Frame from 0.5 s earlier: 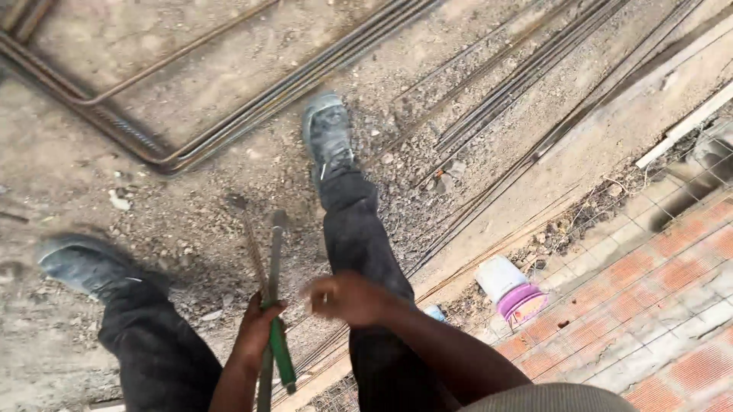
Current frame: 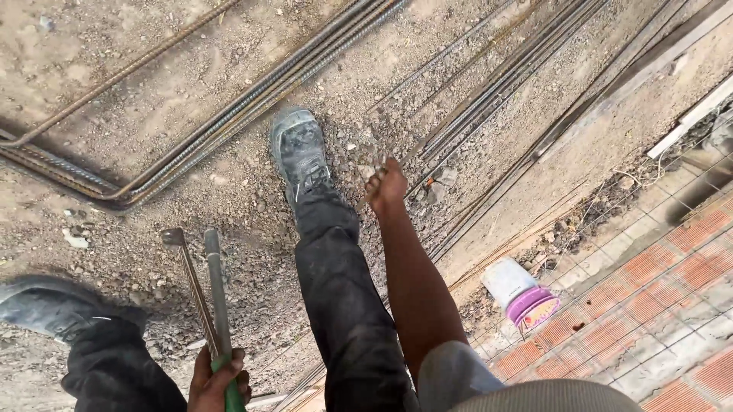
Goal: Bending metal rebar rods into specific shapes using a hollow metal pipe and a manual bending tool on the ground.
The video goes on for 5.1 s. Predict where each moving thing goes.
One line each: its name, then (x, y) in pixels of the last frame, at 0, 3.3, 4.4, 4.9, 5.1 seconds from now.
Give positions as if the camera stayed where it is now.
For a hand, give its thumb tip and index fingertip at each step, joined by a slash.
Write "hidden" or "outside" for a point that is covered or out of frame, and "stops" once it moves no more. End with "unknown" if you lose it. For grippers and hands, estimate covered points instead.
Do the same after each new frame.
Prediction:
hollow grey metal pipe: (221, 326) (192, 349) outside outside outside
green-handled rebar bending tool: (208, 326) (183, 351) (324, 388) outside (281, 401)
long ribbed steel rebar rod: hidden (473, 90) hidden (305, 101) (305, 101)
left hand: (236, 361)/(221, 338) (230, 397)/(186, 369) outside outside outside
right hand: (387, 159)/(381, 161) (288, 180)/(283, 188) (326, 393)/(319, 402) outside (281, 399)/outside

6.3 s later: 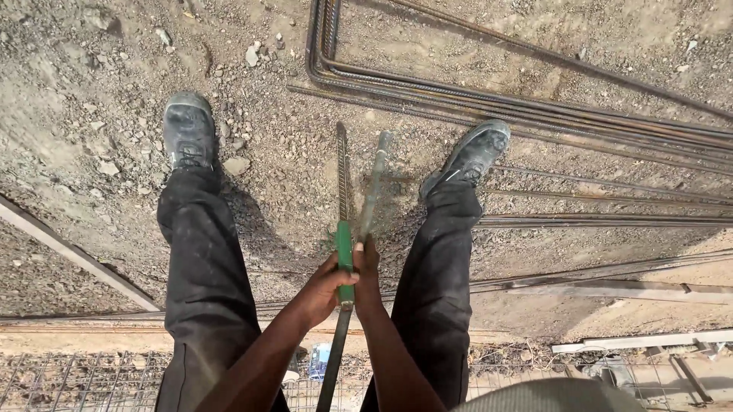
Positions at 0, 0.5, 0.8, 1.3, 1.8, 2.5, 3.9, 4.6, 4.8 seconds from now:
hollow grey metal pipe: (356, 272) (338, 267) (287, 274) (123, 170) (122, 74) (155, 63) (206, 110) (222, 97) (238, 108)
green-handled rebar bending tool: (344, 217) (356, 226) (382, 229) (393, 225) (389, 220) (380, 214) (418, 205) (395, 211) (394, 215)
long ribbed steel rebar rod: (515, 133) (515, 133) (515, 133) (515, 133) (515, 133) (442, 108) (502, 122) (508, 130) (508, 130)
left hand: (361, 283)/(361, 262) (359, 322)/(342, 288) (275, 316)/(268, 284) (130, 174)/(118, 172) (101, 82)/(104, 77) (131, 66)/(135, 61) (204, 117)/(192, 111) (252, 109)/(253, 100) (282, 122)/(282, 115)
right hand: (361, 248)/(372, 239) (360, 259)/(355, 249) (376, 260)/(374, 249) (383, 256)/(385, 244) (377, 255)/(382, 257) (364, 249)/(369, 252) (415, 235)/(414, 226) (387, 245)/(402, 239) (387, 248)/(400, 241)

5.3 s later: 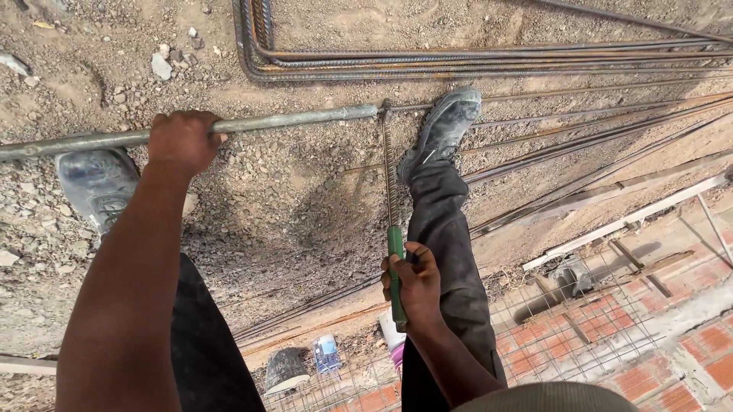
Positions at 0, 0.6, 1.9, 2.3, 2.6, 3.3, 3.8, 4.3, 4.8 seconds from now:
hollow grey metal pipe: (172, 135) (208, 127) (207, 143) (206, 144) (205, 144) (211, 148) (277, 242) (298, 260) (286, 291)
green-handled rebar bending tool: (393, 217) (396, 216) (403, 216) (406, 215) (407, 215) (387, 216) (403, 208) (395, 218) (412, 217)
long ribbed steel rebar rod: (498, 97) (498, 97) (498, 97) (498, 97) (498, 97) (510, 94) (620, 105) (637, 107) (537, 103)
left hand: (217, 138)/(217, 128) (102, 141)/(59, 129) (81, 170)/(49, 164) (81, 172)/(48, 167) (81, 171)/(48, 167) (91, 175)/(67, 191) (199, 363)/(145, 404) outside outside
right hand: (395, 257)/(404, 246) (398, 257)/(408, 247) (411, 255)/(414, 243) (413, 258)/(415, 244) (417, 255)/(416, 243) (380, 251)/(373, 245) (386, 241)/(384, 245) (378, 248)/(373, 246) (412, 247)/(410, 248)

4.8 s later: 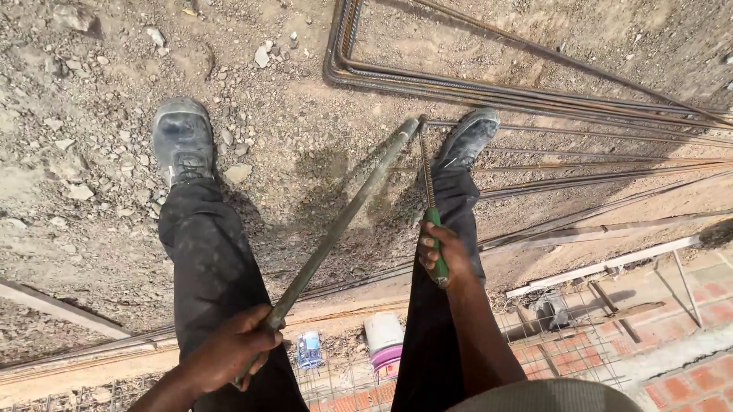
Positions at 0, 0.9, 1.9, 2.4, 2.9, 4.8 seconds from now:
hollow grey metal pipe: (330, 240) (335, 237) (444, 252) (497, 276) (475, 254) hidden
green-handled rebar bending tool: (431, 203) (420, 206) (423, 218) (427, 207) (431, 209) (485, 196)
long ribbed steel rebar rod: (538, 129) (561, 136) (644, 139) (667, 152) (631, 152) (679, 183)
left hand: (281, 339)/(274, 340) (273, 331)/(290, 315) (479, 392)/(475, 387) (519, 350)/(485, 320) outside/(542, 409) unknown
right hand: (427, 227)/(425, 227) (410, 229)/(408, 230) (426, 232)/(411, 235) (431, 222)/(406, 226) (408, 239)/(413, 241) (488, 228)/(481, 209)

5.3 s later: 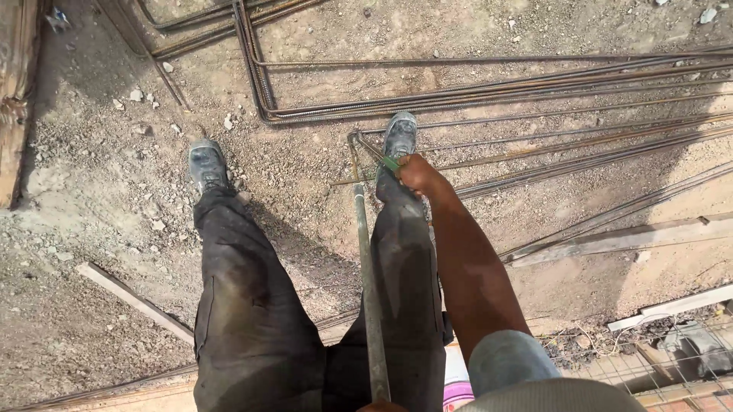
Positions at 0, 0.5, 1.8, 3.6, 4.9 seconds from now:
hollow grey metal pipe: hidden (251, 291) (293, 219) (246, 219) (230, 225)
green-handled rebar bending tool: (385, 160) (351, 171) (279, 214) (257, 242) (243, 244)
long ribbed steel rebar rod: (510, 116) (452, 113) (309, 91) stops
rusty straight rebar rod: (533, 151) (533, 151) (533, 151) (533, 151) (483, 142)
right hand: (398, 169)/(397, 166) (358, 200)/(359, 202) (293, 279)/(309, 285) (382, 200)/(382, 202) (386, 158)/(387, 156)

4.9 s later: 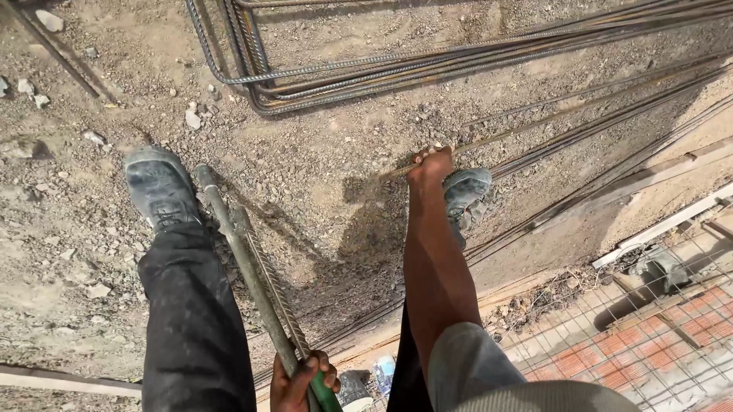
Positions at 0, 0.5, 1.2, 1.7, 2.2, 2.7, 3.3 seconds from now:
hollow grey metal pipe: (259, 292) (244, 258) (277, 255) (258, 264) (256, 260) (287, 277) (289, 276)
green-handled rebar bending tool: (286, 315) (282, 296) (306, 276) (291, 286) (290, 285) (317, 294) (321, 297)
rusty straight rebar rod: (555, 114) (557, 122) (557, 122) (557, 122) (557, 122) (557, 122) (505, 144)
grey straight rebar rod: (584, 92) (584, 92) (583, 107) (574, 110) (557, 110) (503, 135) (514, 136)
left hand: (315, 362)/(299, 351) (317, 339)/(300, 331) (339, 329)/(328, 318) (329, 346)/(310, 326) (328, 345)/(311, 327) (350, 329)/(332, 322) (350, 329)/(333, 324)
right hand: (446, 151)/(440, 147) (427, 184)/(425, 198) (505, 120)/(500, 125) (531, 128)/(523, 132) (401, 162)/(397, 168) (397, 178)/(392, 182) (371, 200)/(378, 192)

